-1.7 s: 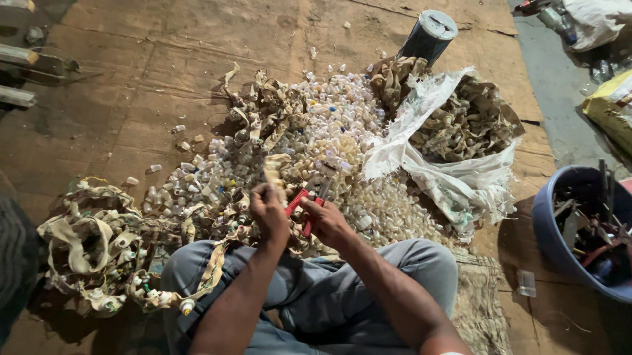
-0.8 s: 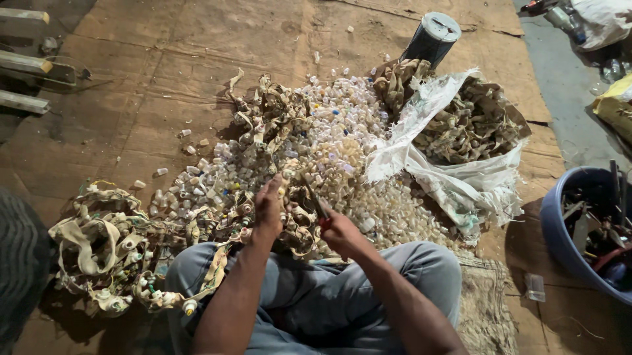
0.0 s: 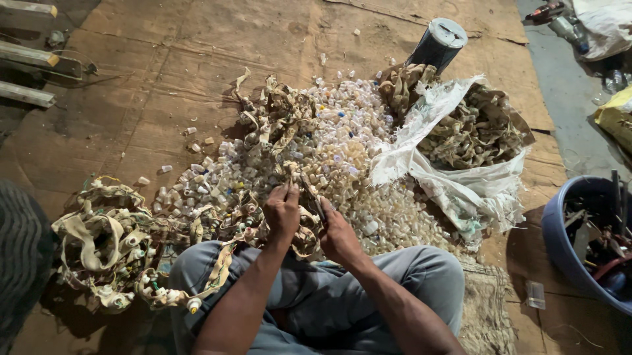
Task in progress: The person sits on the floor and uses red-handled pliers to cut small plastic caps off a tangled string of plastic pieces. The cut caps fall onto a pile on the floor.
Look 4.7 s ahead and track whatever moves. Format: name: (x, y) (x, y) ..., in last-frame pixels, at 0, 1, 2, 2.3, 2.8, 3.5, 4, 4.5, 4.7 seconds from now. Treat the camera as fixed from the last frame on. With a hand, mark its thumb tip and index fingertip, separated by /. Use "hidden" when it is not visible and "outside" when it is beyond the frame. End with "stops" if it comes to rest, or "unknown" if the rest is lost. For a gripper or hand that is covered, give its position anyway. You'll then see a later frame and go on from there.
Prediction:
red-handled pliers: (314, 199) (314, 198) (330, 202) (322, 201) (334, 195) (335, 187) (327, 199) (314, 204) (313, 202)
left hand: (292, 187)/(292, 187) (289, 182)/(287, 175) (292, 192)/(298, 185) (257, 185)/(267, 182) (286, 195)/(297, 183) (301, 200)/(302, 196) (277, 180)/(282, 185) (280, 181)/(279, 189) (285, 185)/(285, 193)
right hand: (328, 229)/(324, 197) (319, 218)/(323, 211) (326, 199)/(318, 203) (310, 216)/(306, 211) (333, 213)/(318, 201) (336, 214)/(332, 206) (343, 221)/(338, 189) (334, 228)/(328, 198) (331, 234)/(328, 199)

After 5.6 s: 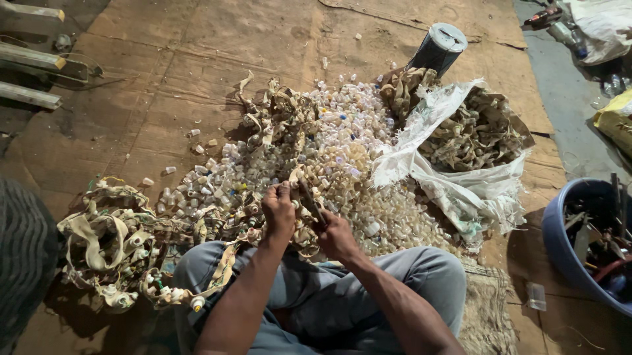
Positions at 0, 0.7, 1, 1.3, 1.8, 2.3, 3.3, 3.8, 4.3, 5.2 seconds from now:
red-handled pliers: (311, 204) (310, 213) (312, 204) (311, 206) (307, 208) (309, 208) (333, 195) (341, 192) (309, 207) (309, 203)
left hand: (285, 181)/(290, 189) (288, 181)/(287, 179) (296, 185)/(296, 178) (293, 185)/(293, 181) (290, 182)/(288, 176) (286, 180)/(284, 173) (293, 186)/(294, 183) (278, 181)/(279, 176) (285, 183)/(286, 179) (290, 187)/(294, 180)
right hand: (316, 229)/(309, 219) (303, 229)/(306, 236) (310, 221)/(315, 226) (319, 229)/(312, 224) (316, 229)/(316, 222) (324, 239)/(317, 224) (322, 214)/(321, 208) (330, 220)/(332, 199) (324, 236)/(315, 224) (318, 226)/(319, 222)

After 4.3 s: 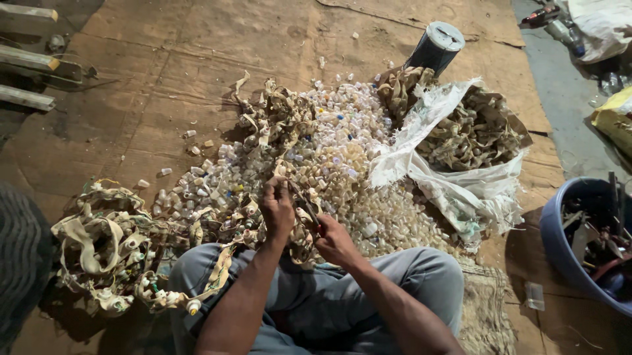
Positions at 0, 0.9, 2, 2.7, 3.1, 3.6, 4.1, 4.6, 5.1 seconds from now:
red-handled pliers: (307, 207) (307, 203) (324, 193) (328, 195) (327, 202) (315, 208) (322, 198) (347, 181) (331, 195)
tangled beige strip with plastic caps: (299, 219) (300, 219) (297, 218) (295, 219) (291, 225) (279, 225) (279, 226) (279, 206) (312, 201)
left hand: (282, 183)/(283, 178) (287, 187)/(291, 180) (286, 188)/(291, 179) (280, 201)/(280, 183) (273, 199)/(262, 180) (266, 203)/(269, 205) (264, 221)/(264, 223) (262, 158)/(269, 157) (305, 165)/(307, 168)
right hand: (322, 236)/(313, 224) (316, 225)/(317, 222) (317, 212)/(317, 216) (312, 204)/(305, 205) (314, 215)/(309, 212) (309, 229)/(308, 221) (317, 228)/(314, 213) (337, 208)/(333, 197) (343, 225)/(337, 212)

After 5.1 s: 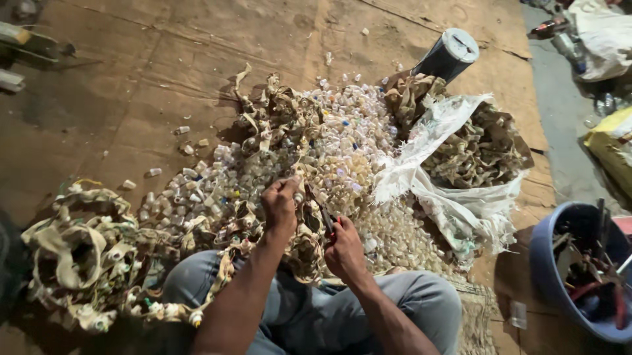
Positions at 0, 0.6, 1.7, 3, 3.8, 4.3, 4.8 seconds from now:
red-handled pliers: (324, 210) (326, 212) (326, 213) (332, 211) (343, 205) (344, 203) (333, 205)
left hand: (296, 178)/(298, 180) (302, 185)/(303, 191) (303, 189)/(302, 192) (282, 192)/(283, 181) (312, 213)/(317, 199) (299, 194)/(305, 205) (311, 198)/(308, 197)
right hand: (336, 242)/(330, 228) (338, 245)/(331, 226) (329, 233)/(338, 226) (323, 214)/(321, 220) (333, 225)/(328, 217) (337, 227)/(332, 210) (334, 239)/(326, 203)

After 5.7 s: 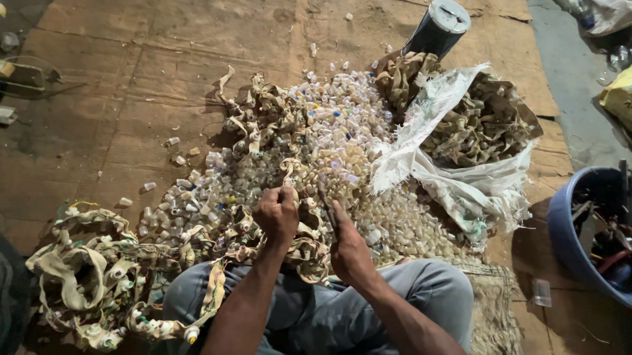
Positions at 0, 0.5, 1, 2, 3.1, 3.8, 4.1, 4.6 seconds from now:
red-handled pliers: (329, 211) (315, 215) (316, 216) (311, 210) (324, 208) (352, 196) (370, 193) (365, 191)
tangled beige strip with plastic caps: (304, 222) (304, 224) (305, 226) (301, 225) (291, 220) (307, 229) (296, 216) (298, 217)
left hand: (286, 186)/(287, 193) (294, 188)/(291, 188) (299, 190)/(295, 189) (287, 186)/(292, 189) (263, 188)/(272, 187) (312, 207)/(310, 213) (325, 258)/(315, 245) (318, 138)/(305, 118)
right hand: (341, 237)/(336, 202) (330, 249)/(319, 208) (329, 250)/(321, 213) (308, 232)/(306, 233) (315, 216)/(318, 223) (343, 223)/(346, 194) (359, 215)/(356, 199) (354, 215)/(354, 194)

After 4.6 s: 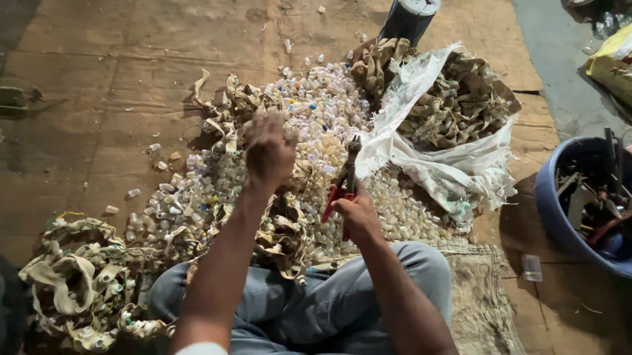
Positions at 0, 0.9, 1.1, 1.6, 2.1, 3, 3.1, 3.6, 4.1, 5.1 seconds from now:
red-handled pliers: (347, 180) (322, 182) (317, 182) (317, 182) (312, 183) (317, 187) (318, 188) (323, 194) (313, 201) (292, 201)
tangled beige strip with plastic caps: (282, 209) (295, 202) (294, 201) (284, 202) (287, 204) (288, 202) (291, 201) (279, 206) (271, 212) (276, 212)
left hand: (298, 131)/(284, 113) (295, 213)/(291, 206) (293, 200)/(281, 191) (278, 197)/(272, 189) (288, 209)/(283, 196) (291, 195)/(277, 194) (294, 197)/(279, 194) (276, 187)/(264, 187) (256, 181)/(245, 185) (263, 183)/(251, 183)
right hand: (336, 204)/(337, 185) (304, 200)/(309, 192) (306, 198)/(306, 195) (304, 197)/(313, 183) (294, 201)/(300, 186) (301, 196)/(305, 195) (302, 193)/(304, 199) (322, 185)/(316, 190) (288, 220)/(284, 215) (313, 223)/(305, 197)

